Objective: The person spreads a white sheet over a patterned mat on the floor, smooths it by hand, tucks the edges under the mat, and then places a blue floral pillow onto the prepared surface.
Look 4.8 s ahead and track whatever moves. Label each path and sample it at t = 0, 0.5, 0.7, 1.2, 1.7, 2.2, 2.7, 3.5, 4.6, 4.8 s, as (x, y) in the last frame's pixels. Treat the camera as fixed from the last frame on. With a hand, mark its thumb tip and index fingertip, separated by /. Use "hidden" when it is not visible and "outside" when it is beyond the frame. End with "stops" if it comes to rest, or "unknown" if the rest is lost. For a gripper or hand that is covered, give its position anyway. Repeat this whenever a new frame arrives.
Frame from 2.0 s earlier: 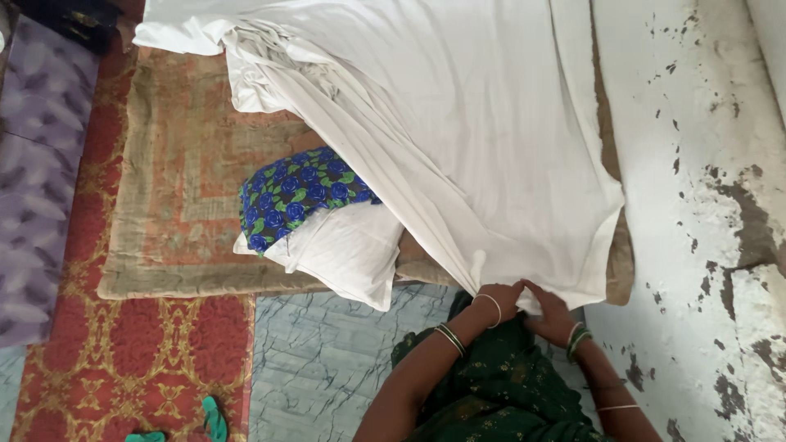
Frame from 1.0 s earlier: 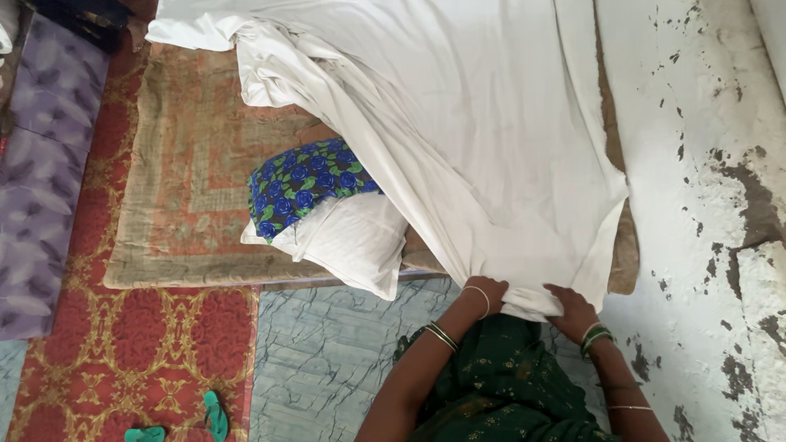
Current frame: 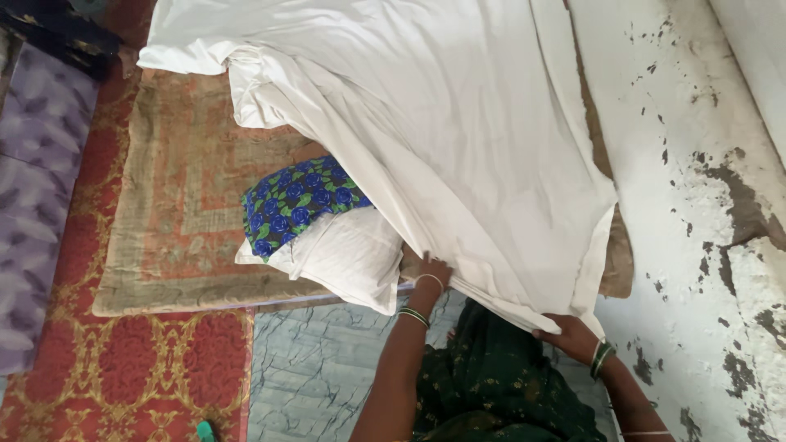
white sheet: (454, 135) (446, 141) (445, 143) (445, 145) (441, 149) (440, 150) (452, 149) (484, 162) (488, 151) (489, 151)
left hand: (448, 278)/(451, 271) (434, 307)/(434, 300) (439, 319)/(438, 312) (447, 338)/(447, 330) (456, 343)/(453, 333) (456, 347)/(455, 332) (532, 335)/(525, 292) (572, 332)/(574, 335) (531, 325)/(526, 315) (532, 322)/(525, 310)
right hand: (533, 330)/(538, 319) (552, 331)/(558, 325) (554, 334)/(562, 327) (558, 348)/(567, 342) (565, 350)/(571, 344) (564, 347)/(569, 338) (547, 328)/(547, 308) (580, 273)/(579, 269) (590, 281)/(589, 286) (577, 283)/(575, 284)

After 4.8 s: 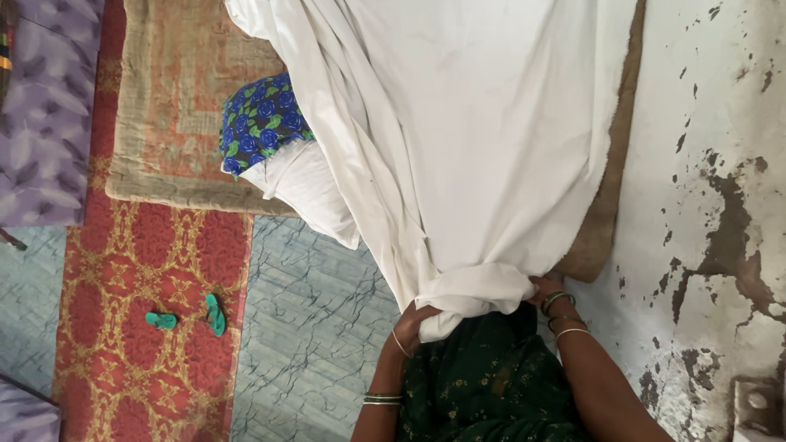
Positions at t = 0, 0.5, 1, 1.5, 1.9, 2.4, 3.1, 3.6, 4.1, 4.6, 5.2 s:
white sheet: (461, 104) (462, 109) (455, 93) (440, 83) (452, 60) (465, 70) (476, 97) (473, 116) (459, 128) (465, 128) (466, 124)
left hand: (439, 308)/(444, 292) (465, 317)/(456, 288) (548, 291)/(542, 271) (540, 291)/(547, 283) (568, 305)/(576, 299) (604, 303)/(618, 302) (591, 279)/(599, 280) (612, 306)/(600, 294) (579, 270)/(578, 267) (498, 215)/(487, 198) (499, 221)/(487, 204)
right hand: (526, 269)/(528, 267) (571, 269)/(572, 254) (552, 276)/(548, 267) (554, 231)/(561, 215) (579, 172)/(594, 155) (613, 119)/(624, 97) (613, 132)/(651, 119) (599, 141)/(636, 141) (586, 169)/(609, 150) (576, 194)/(596, 178) (552, 199)/(564, 182)

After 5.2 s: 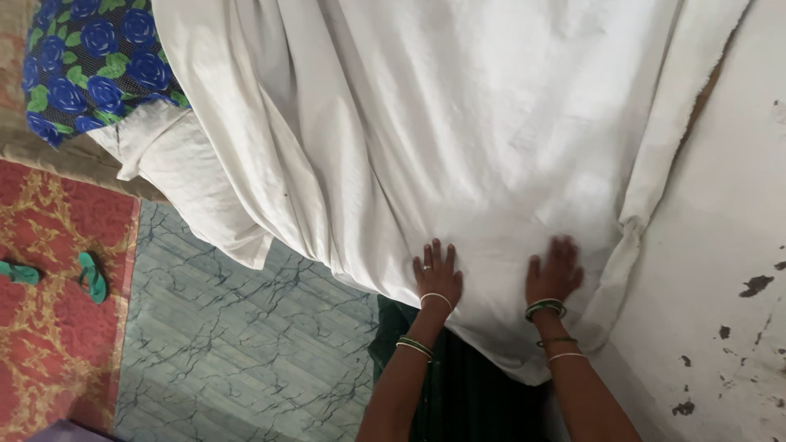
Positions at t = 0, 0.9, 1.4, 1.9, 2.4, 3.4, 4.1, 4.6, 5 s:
white sheet: (442, 123) (433, 107) (423, 103) (419, 103) (411, 109) (415, 72) (419, 49) (390, 81) (318, 69)
left hand: (460, 274)/(449, 246) (343, 238)/(336, 227) (323, 242)/(307, 220) (325, 239)/(309, 219) (323, 243)/(311, 219) (334, 239)/(312, 215) (331, 235)/(314, 217) (327, 234)/(317, 216) (240, 184)/(250, 170)
right hand: (534, 259)/(555, 239) (487, 271)/(510, 253) (454, 267)/(471, 248) (419, 265)/(428, 248) (386, 252)/(391, 233) (389, 255)/(395, 230) (385, 252)/(392, 228) (369, 247)/(386, 224) (319, 200)/(343, 195)

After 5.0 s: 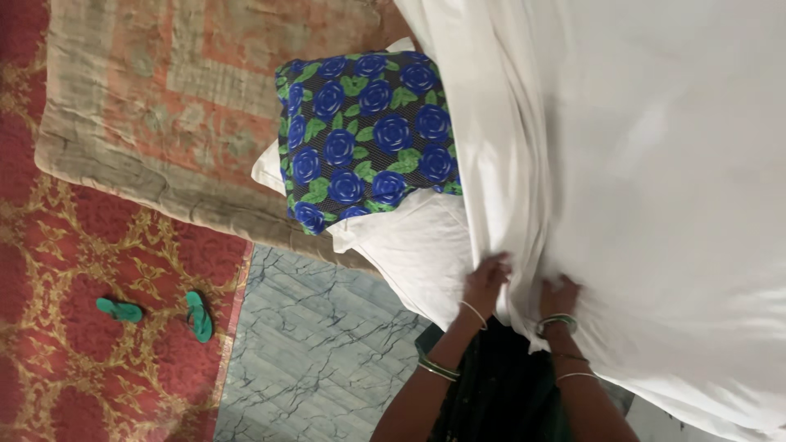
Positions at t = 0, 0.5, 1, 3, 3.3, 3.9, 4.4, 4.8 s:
blue floral pillow: (366, 135) (365, 134) (366, 137) (410, 238) (413, 244) (422, 306) (518, 313) (685, 295)
left hand: (502, 271)/(503, 255) (372, 183)/(386, 176) (369, 185)/(375, 183) (394, 269)/(395, 267) (360, 201)/(350, 198) (380, 360)/(378, 347) (501, 397)/(469, 366) (672, 337)/(648, 325)
right hand: (544, 276)/(565, 270) (443, 256)/(454, 223) (442, 252)/(454, 220) (487, 263)/(489, 250) (473, 272)/(481, 254) (492, 295)/(494, 276) (639, 334)/(632, 313) outside

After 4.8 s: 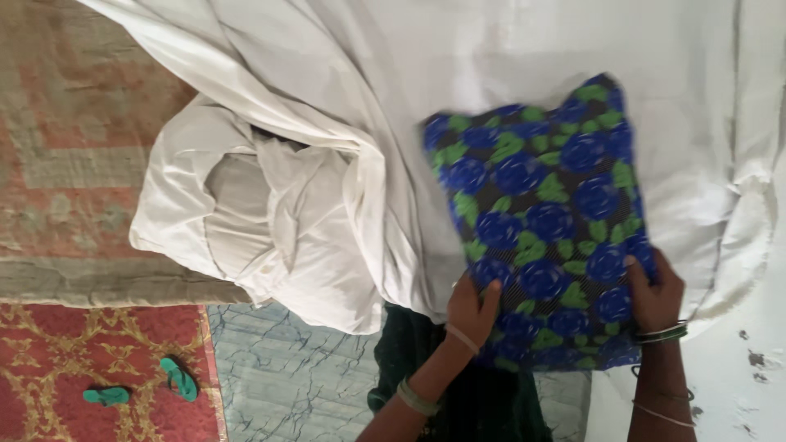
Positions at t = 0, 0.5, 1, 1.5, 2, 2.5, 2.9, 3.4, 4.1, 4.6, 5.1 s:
white sheet: (467, 86) (467, 86) (467, 86) (437, 115) (333, 147) stops
blue floral pillow: (543, 227) (615, 204) (625, 200) (615, 211) stops
white pillow: (264, 215) (264, 215) (264, 215) (264, 215) (306, 202) (327, 203) (325, 202) (308, 211) (242, 326) (229, 421) (225, 405)
left hand: (496, 283)/(488, 274) (570, 267)/(544, 231) (530, 266)/(514, 238) (397, 264)/(381, 246) (321, 282)/(302, 271) (300, 280)/(269, 293) (302, 281)/(277, 296) (284, 301)/(284, 298) (301, 324)/(308, 317) (301, 332)/(312, 321) (275, 326)/(292, 308)
right hand: (629, 258)/(634, 244) (652, 245)/(677, 226) (597, 236)/(628, 216) (451, 241)/(454, 217) (317, 283)/(299, 265) (320, 224)/(324, 191) (295, 208)/(306, 159) (267, 250)/(267, 217) (263, 379)/(246, 375) (280, 440)/(256, 439) outside

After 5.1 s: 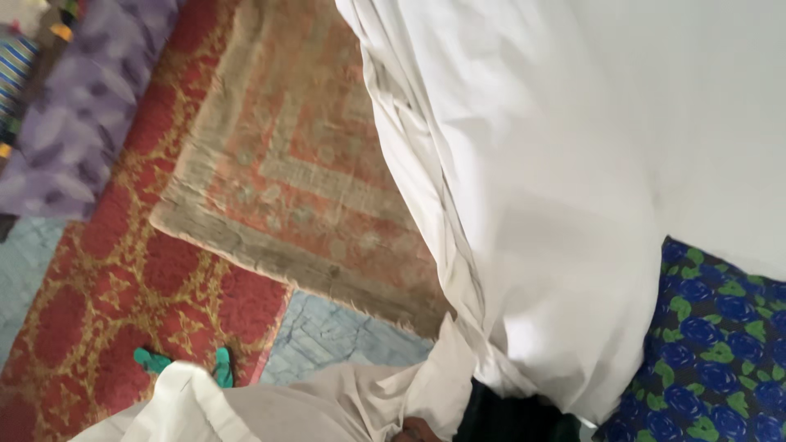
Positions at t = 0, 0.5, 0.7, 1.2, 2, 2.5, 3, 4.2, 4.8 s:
white sheet: (565, 153) (565, 153) (565, 153) (565, 153) (565, 153) (565, 153) (565, 153) (496, 233) (447, 195)
white pillow: (282, 411) (399, 345) (504, 330) (772, 422) outside outside outside outside hidden
left hand: (424, 337)/(433, 331) (457, 332)/(469, 322) (482, 346)/(494, 335) (590, 362)/(600, 357) outside/(785, 416) outside (734, 404)/(711, 375) (432, 429)/(425, 396) (373, 341)/(369, 320)
right hand: outside (487, 441)/(486, 428) outside/(577, 412) outside outside outside outside (431, 433)/(434, 407) (377, 343)/(382, 322)

